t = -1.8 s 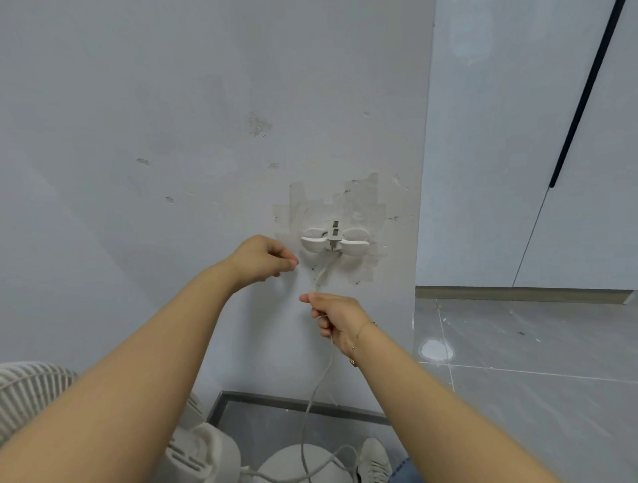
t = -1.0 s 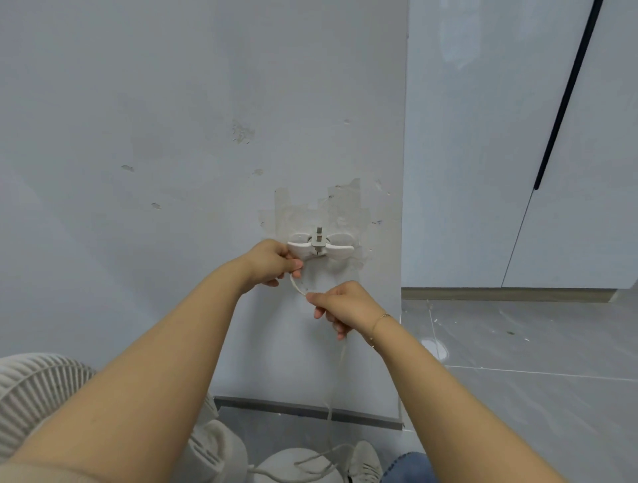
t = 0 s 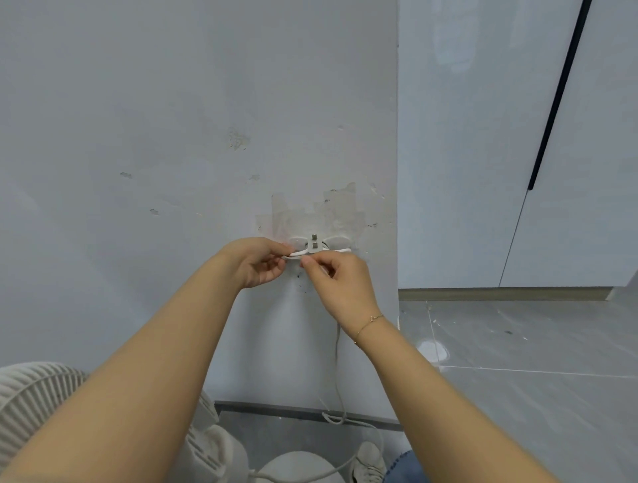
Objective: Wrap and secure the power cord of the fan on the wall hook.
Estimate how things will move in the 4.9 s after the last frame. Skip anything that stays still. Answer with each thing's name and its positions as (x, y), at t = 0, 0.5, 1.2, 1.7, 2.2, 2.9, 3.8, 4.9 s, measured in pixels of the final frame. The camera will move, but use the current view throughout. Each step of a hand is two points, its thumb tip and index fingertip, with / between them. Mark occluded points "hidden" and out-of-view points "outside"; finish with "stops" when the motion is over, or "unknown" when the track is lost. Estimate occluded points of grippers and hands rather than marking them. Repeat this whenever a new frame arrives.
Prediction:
white power cord with plug: (337, 344) (352, 365) (369, 345) (364, 333) (370, 335) (360, 347) (340, 405) (371, 354)
left hand: (291, 255)/(294, 249) (291, 248)/(289, 246) (281, 256)/(288, 247) (306, 244)/(302, 242) (310, 239)/(311, 240) (307, 251)/(306, 248) (290, 250)/(279, 244) (293, 266)/(292, 274)
right hand: (305, 257)/(297, 268) (304, 246)/(318, 269) (331, 212)/(342, 233) (345, 204)/(344, 221) (363, 205)/(359, 224) (364, 253)/(353, 271) (311, 300)/(301, 305) (316, 298)/(318, 316)

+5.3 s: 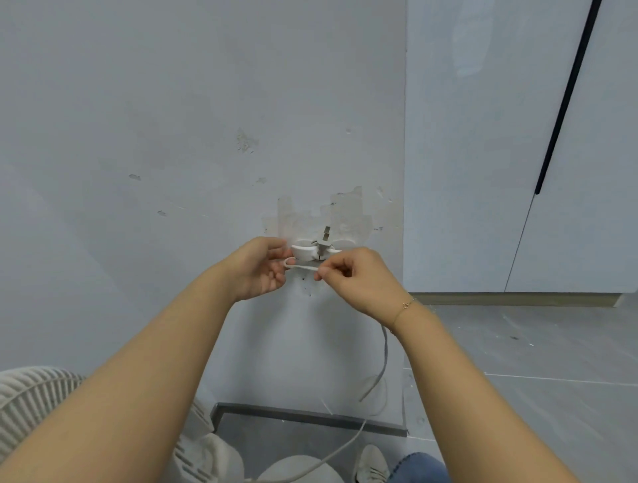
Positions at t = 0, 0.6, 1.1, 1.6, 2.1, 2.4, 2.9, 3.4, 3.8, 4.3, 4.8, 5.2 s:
white power cord with plug: (386, 344) (388, 335) (385, 346) (385, 336) (401, 336) (407, 343) (369, 352) (330, 360) (331, 373) (358, 390) (371, 369) (391, 368)
left hand: (290, 247)/(298, 251) (297, 251)/(293, 249) (293, 252)/(296, 242) (291, 248)/(293, 241) (308, 240)/(306, 242) (311, 239)/(313, 242) (313, 240)/(313, 236) (311, 244)/(308, 241) (266, 275)/(270, 273) (300, 273)/(303, 273) (302, 268)/(309, 271) (293, 252)/(303, 256)
right hand: (324, 269)/(315, 283) (326, 250)/(323, 263) (320, 231)/(320, 243) (363, 214)/(360, 229) (389, 224)/(384, 239) (395, 238)/(390, 251) (354, 287)/(347, 300) (322, 280)/(314, 298) (319, 291)/(307, 293) (315, 289)/(313, 306) (321, 297)/(327, 323) (331, 278)/(336, 299)

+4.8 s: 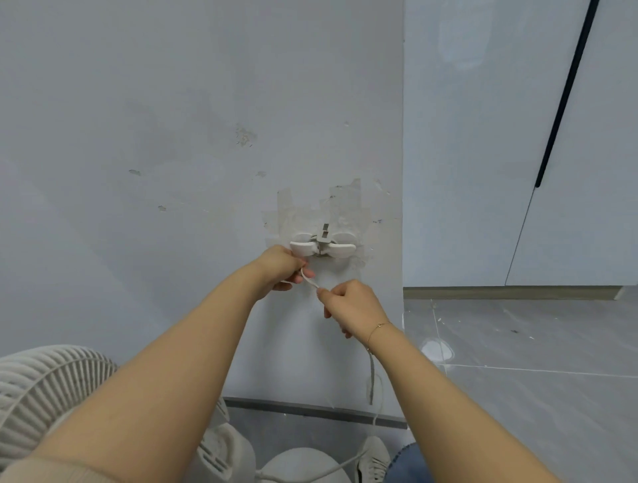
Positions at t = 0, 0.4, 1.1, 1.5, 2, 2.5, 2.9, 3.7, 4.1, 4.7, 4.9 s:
white power cord with plug: (371, 361) (390, 359) (389, 330) (379, 322) (372, 311) (390, 316) (386, 328) (345, 344) (338, 335) (335, 351) (322, 348)
left hand: (302, 262)/(309, 264) (293, 246)/(303, 250) (293, 245)/(295, 244) (288, 237)/(291, 238) (304, 240)/(304, 242) (311, 228)/(313, 231) (309, 228)/(313, 232) (312, 241)/(318, 230) (301, 226)/(297, 232) (267, 273)/(270, 268) (278, 268)/(280, 269)
right hand: (321, 290)/(327, 316) (331, 271)/(336, 291) (324, 232)/(327, 246) (341, 208)/(339, 225) (354, 202)/(344, 214) (383, 216)/(372, 229) (380, 246)/(368, 263) (331, 270)/(322, 288) (330, 292)/(321, 301) (309, 295)/(313, 302) (300, 293)/(303, 299)

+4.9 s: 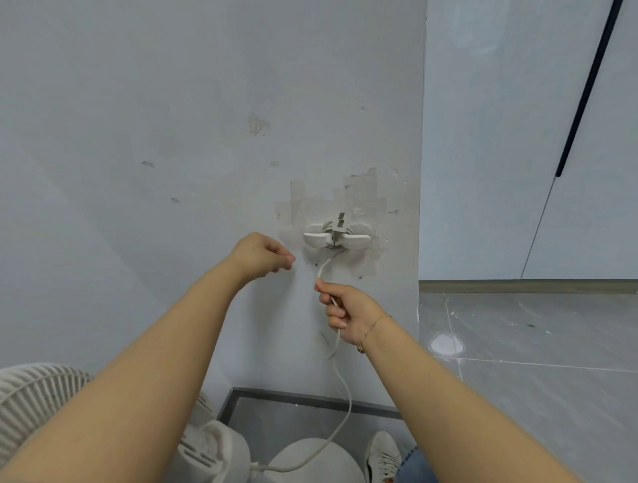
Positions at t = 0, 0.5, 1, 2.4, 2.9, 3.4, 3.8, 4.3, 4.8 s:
white power cord with plug: (337, 341) (340, 338) (369, 326) (353, 288) (360, 285) (370, 306) (338, 316) (331, 322) (344, 361)
left hand: (292, 260)/(293, 261) (323, 266)/(323, 268) (315, 257)/(317, 258) (309, 228)/(314, 227) (322, 219)/(324, 221) (325, 220)/(330, 223) (327, 223)/(328, 223) (304, 206)/(305, 220) (287, 259)/(289, 265)
right hand: (314, 285)/(317, 291) (313, 287)/(313, 293) (334, 276)/(333, 289) (367, 199)/(353, 188) (387, 203)/(382, 195) (384, 235)/(385, 236) (362, 257)/(366, 258) (348, 280)/(346, 284) (329, 286)/(329, 287)

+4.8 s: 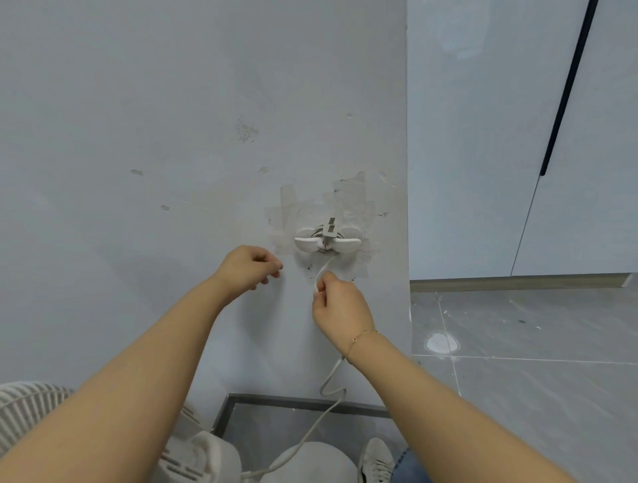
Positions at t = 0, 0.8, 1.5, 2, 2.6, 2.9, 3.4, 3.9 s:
white power cord with plug: (338, 364) (331, 339) (362, 332) (357, 331) (359, 326) (360, 323) (355, 311) (350, 310)
left hand: (279, 263)/(281, 270) (309, 264)/(308, 276) (296, 238)/(305, 242) (300, 245)/(310, 237) (299, 241)/(302, 239) (299, 232)/(304, 233) (298, 231)/(308, 232) (305, 227)/(307, 231)
right hand: (321, 289)/(321, 290) (310, 295)/(310, 309) (328, 261)/(323, 273) (325, 249)/(323, 266) (319, 229)/(332, 248) (326, 224)/(339, 241) (353, 206)/(347, 225) (357, 204)/(343, 207)

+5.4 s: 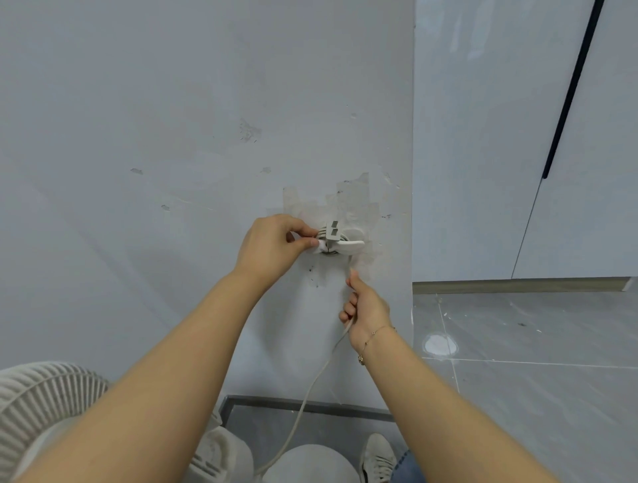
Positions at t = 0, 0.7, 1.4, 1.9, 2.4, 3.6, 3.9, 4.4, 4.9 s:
white power cord with plug: (346, 332) (335, 345) (316, 287) (316, 288) (372, 323) (338, 309) (341, 310) (351, 309) (355, 318)
left hand: (316, 240)/(318, 235) (279, 264)/(285, 262) (310, 268)/(311, 267) (319, 275)/(316, 278) (301, 268)/(303, 258) (295, 246)/(296, 243) (304, 225)/(305, 225) (310, 232)/(308, 228) (311, 240)/(309, 235)
right hand: (347, 272)/(344, 284) (347, 288)/(348, 306) (325, 295)/(315, 294) (320, 290)/(318, 305) (341, 288)/(337, 295) (330, 246)/(321, 262) (334, 239)/(331, 259) (346, 247)/(332, 216) (337, 243)/(334, 223)

